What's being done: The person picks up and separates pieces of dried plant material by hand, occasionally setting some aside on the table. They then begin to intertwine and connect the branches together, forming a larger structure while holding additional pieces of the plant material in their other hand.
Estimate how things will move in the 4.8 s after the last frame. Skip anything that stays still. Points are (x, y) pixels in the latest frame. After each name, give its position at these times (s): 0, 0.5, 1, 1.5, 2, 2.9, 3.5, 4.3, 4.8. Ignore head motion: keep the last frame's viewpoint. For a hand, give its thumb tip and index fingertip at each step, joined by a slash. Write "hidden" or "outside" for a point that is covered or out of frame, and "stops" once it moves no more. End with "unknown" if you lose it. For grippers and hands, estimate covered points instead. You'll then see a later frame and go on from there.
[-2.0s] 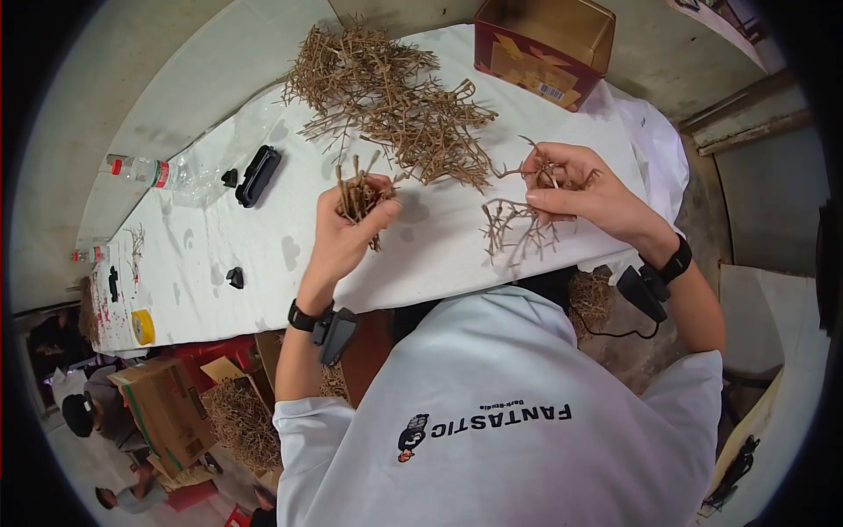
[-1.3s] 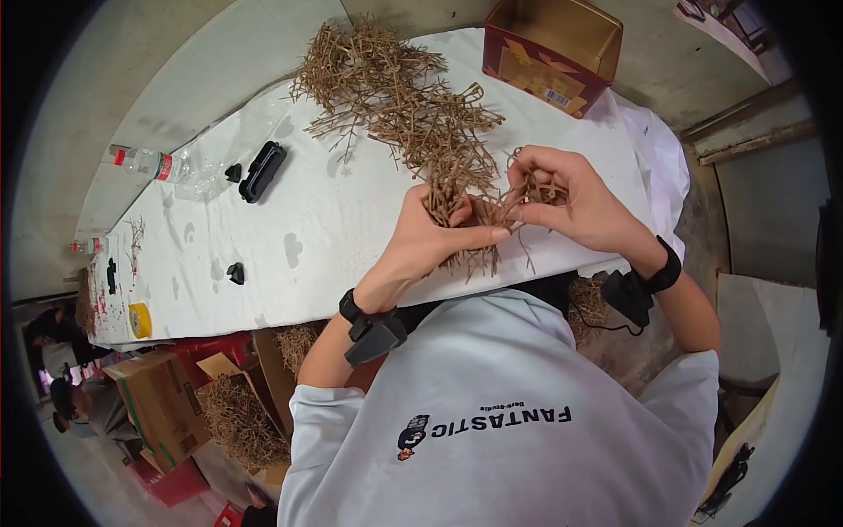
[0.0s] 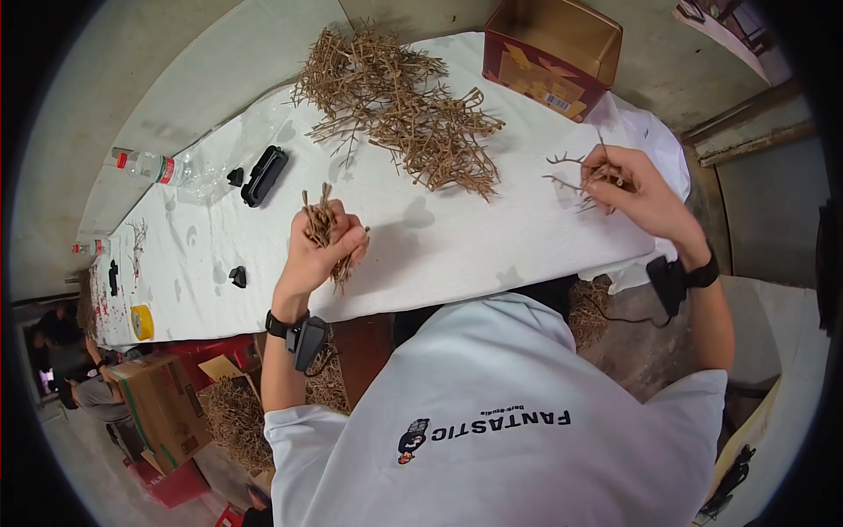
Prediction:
bundle of short dried twigs: (324, 228) (412, 202) (467, 193) (475, 203) (478, 196) (456, 221) (457, 230) (447, 243) (318, 181)
small forked dried stem: (595, 178) (544, 169) (537, 168) (536, 172) (539, 162) (555, 178) (549, 199) (533, 257) (577, 213)
left hand: (382, 245)/(370, 243) (460, 219)/(443, 192) (523, 219)/(503, 180) (513, 225)/(490, 188) (496, 209)/(495, 173) (473, 193)/(470, 183) (491, 253)/(486, 243) (422, 241)/(428, 237) (334, 186)/(338, 174)
right hand: (589, 189)/(588, 181) (532, 184)/(524, 164) (536, 160)/(521, 157) (520, 178)/(513, 166) (520, 168)/(516, 156) (537, 167)/(521, 169) (544, 211)/(506, 185) (516, 246)/(522, 244) (565, 221)/(564, 230)

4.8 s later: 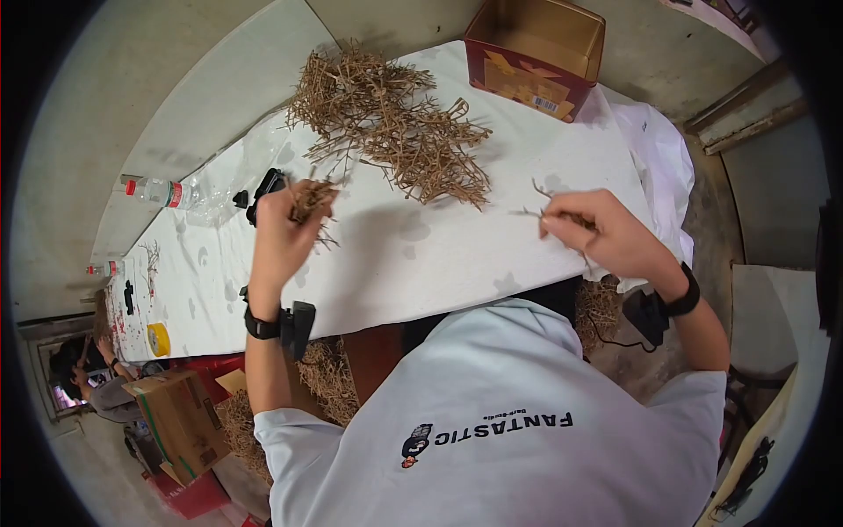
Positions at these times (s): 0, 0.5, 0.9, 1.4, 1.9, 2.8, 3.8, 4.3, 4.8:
bundle of short dried twigs: (312, 203) (382, 223) (411, 237) (470, 253) (393, 287) hidden hidden hidden hidden
small forked dried stem: (564, 217) (555, 185) (568, 197) (686, 325) hidden hidden hidden hidden hidden
large tangled pile of dried branches: (386, 123) (386, 123) (386, 123) (386, 123) (386, 123) (386, 123) (350, 106) (341, 121) (303, 125)
bushy dried branch: hidden hidden hidden hidden hidden hidden (456, 96) (402, 8) (386, 16)
left hand: (327, 207)/(331, 195) (401, 221)/(399, 212) (424, 245)/(425, 228) (486, 256)/(484, 249) (421, 284)/(420, 289) (320, 403)/(314, 400) (424, 152)/(401, 120) (337, 120)/(307, 80) (301, 93)/(269, 70)
right hand: (550, 226)/(552, 235) (557, 136)/(490, 145) (590, 149)/(514, 146) (701, 313)/(659, 284) (646, 375)/(652, 339) (621, 279)/(609, 255) (464, 65)/(477, 62) outside outside

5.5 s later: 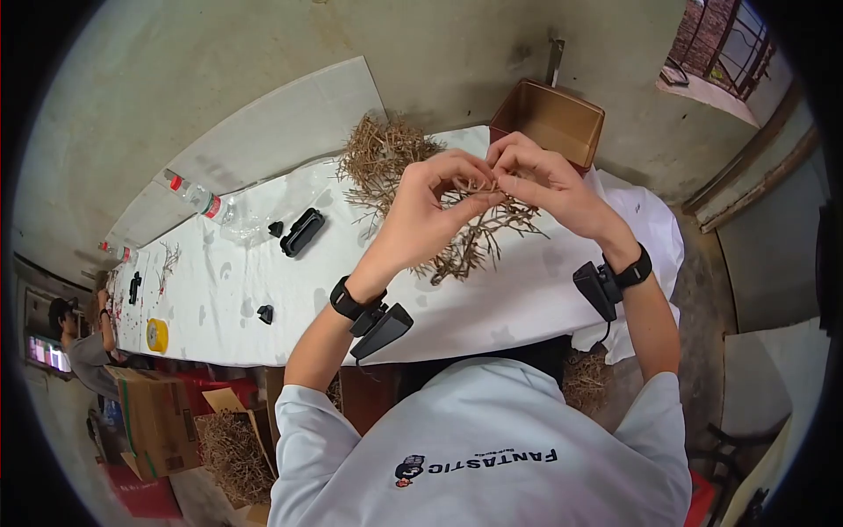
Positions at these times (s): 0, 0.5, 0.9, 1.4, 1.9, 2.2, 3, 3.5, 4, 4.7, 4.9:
bushy dried branch: (477, 227) (514, 249) (508, 292) (517, 293) (502, 283) (505, 294) (505, 299) (526, 326) (534, 289) (483, 294) (480, 298)
bundle of short dried twigs: hidden hidden hidden (385, 239) (462, 275) (432, 248) (447, 250) (448, 279) (400, 264) (441, 257) (443, 261)
left hand: (490, 206)/(488, 185) (467, 206)/(472, 195) (466, 256)/(453, 253) (409, 246)/(373, 252) (493, 293)/(457, 291) (470, 263)/(446, 262) (473, 253)/(442, 264) (463, 293)/(439, 293) (417, 274)/(411, 263) (478, 268)/(468, 266) (476, 273)/(468, 269)
right hand: (499, 188)/(502, 186) (498, 219)/(500, 211) (498, 264)/(504, 261) (520, 271)/(527, 261) (507, 264)/(509, 241) (515, 273)/(510, 258) (511, 276)/(501, 275) (490, 305)/(496, 310) (515, 228)/(519, 247) (507, 259)/(497, 254) (508, 283)/(499, 274)

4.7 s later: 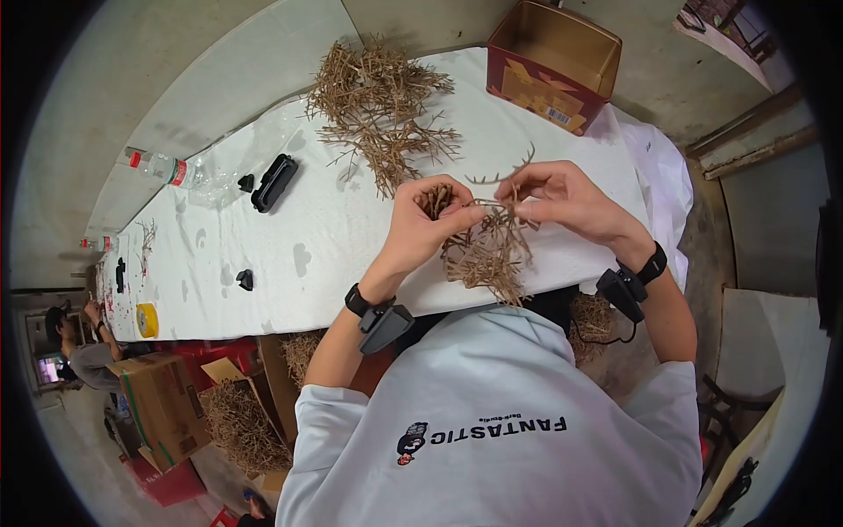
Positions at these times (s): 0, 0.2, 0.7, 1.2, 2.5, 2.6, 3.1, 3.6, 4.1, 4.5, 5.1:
bushy dried branch: (490, 246) (486, 252) (507, 250) (488, 258) (494, 260) (494, 258) (500, 263) (523, 215) (522, 211) (528, 216) (528, 233)
bundle of short dried twigs: (436, 200) (438, 207) (447, 213) (445, 223) (457, 249) (455, 247) (449, 288) (389, 256) (407, 217) (486, 226) (483, 268)
left hand: (482, 213)/(469, 211) (481, 221)/(471, 216) (491, 236)/(470, 215) (491, 240)/(456, 221) (495, 262)/(488, 260) (495, 252)/(493, 257) (458, 292)/(458, 291) (410, 245)/(409, 260) (443, 218)/(433, 223) (533, 238)/(524, 206) (476, 264)/(496, 249)
right hand: (520, 205)/(507, 198) (520, 233)/(509, 221) (505, 219)/(511, 205) (496, 228)/(516, 222) (510, 254)/(518, 250) (513, 253)/(516, 247) (514, 300)/(537, 289) (566, 187)/(571, 207) (560, 186)/(550, 199) (548, 186)/(541, 199) (549, 265)/(552, 265)

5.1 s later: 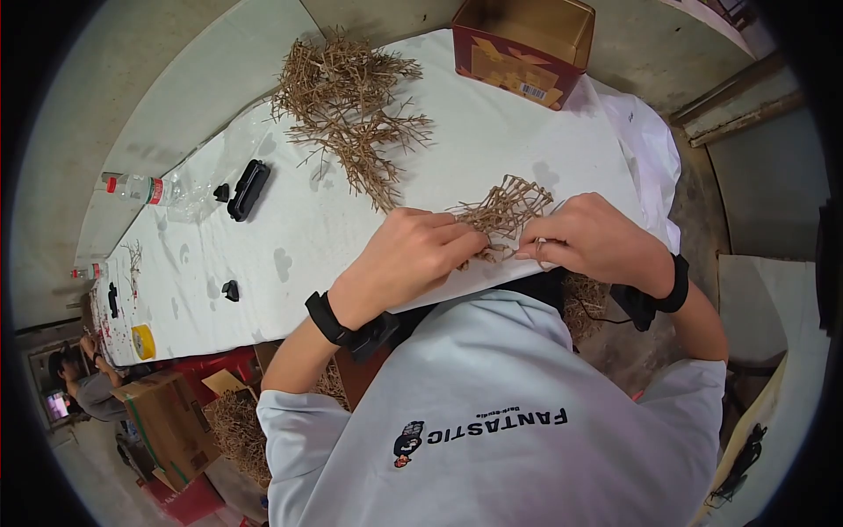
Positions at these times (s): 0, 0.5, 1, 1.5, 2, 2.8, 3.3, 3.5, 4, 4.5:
bushy dried branch: (508, 217) (532, 207) (522, 189) (544, 205) (527, 216) (522, 226) (534, 227) (560, 241) (545, 244) (544, 256)
bundle of short dried twigs: (464, 258) (339, 204) (391, 188) (450, 169) (483, 178) (463, 191) (454, 194) (458, 198) (451, 213) (444, 264)
left hand: (456, 254)/(475, 237) (354, 200)/(349, 193) (441, 190)/(421, 192) (486, 181)/(459, 168) (508, 200)/(498, 183) (513, 216)/(478, 196) (503, 210)/(469, 194) (506, 216)/(469, 196) (491, 222)/(466, 210) (460, 273)/(457, 253)
right hand: (533, 250)/(536, 249) (576, 224)/(580, 233) (572, 228)/(588, 235) (602, 215)/(635, 228) (554, 201)/(567, 196) (536, 215)/(548, 207) (541, 221)/(571, 210) (525, 233)/(543, 225) (514, 249)/(523, 246) (529, 260)/(537, 253)

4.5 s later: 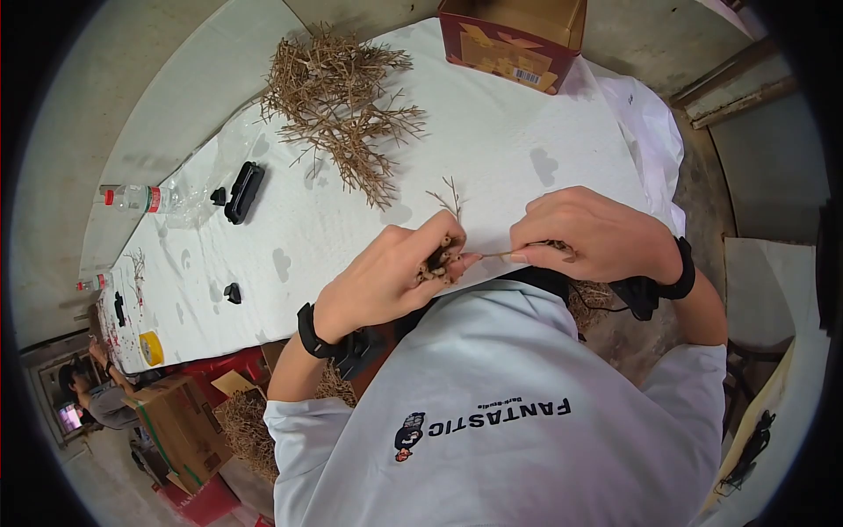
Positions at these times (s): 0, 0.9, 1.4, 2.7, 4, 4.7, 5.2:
bushy dried branch: (543, 248) (586, 227) (570, 234) (514, 234) (506, 220) (502, 236) (498, 232)
bundle of short dried twigs: (439, 260) (408, 216) (409, 251) hidden hidden hidden hidden
left hand: (456, 268)/(450, 248) (421, 228)/(398, 233) (423, 262)/(407, 256) (489, 248)/(486, 187) (481, 266)/(489, 226) (482, 276)/(490, 253) (472, 295)/(489, 264)
right hand: (527, 251)/(535, 244) (556, 213)/(566, 226) (546, 220)/(559, 230) (520, 216)/(505, 207) (513, 215)/(513, 210) (504, 227)/(508, 224) (527, 221)/(504, 213)

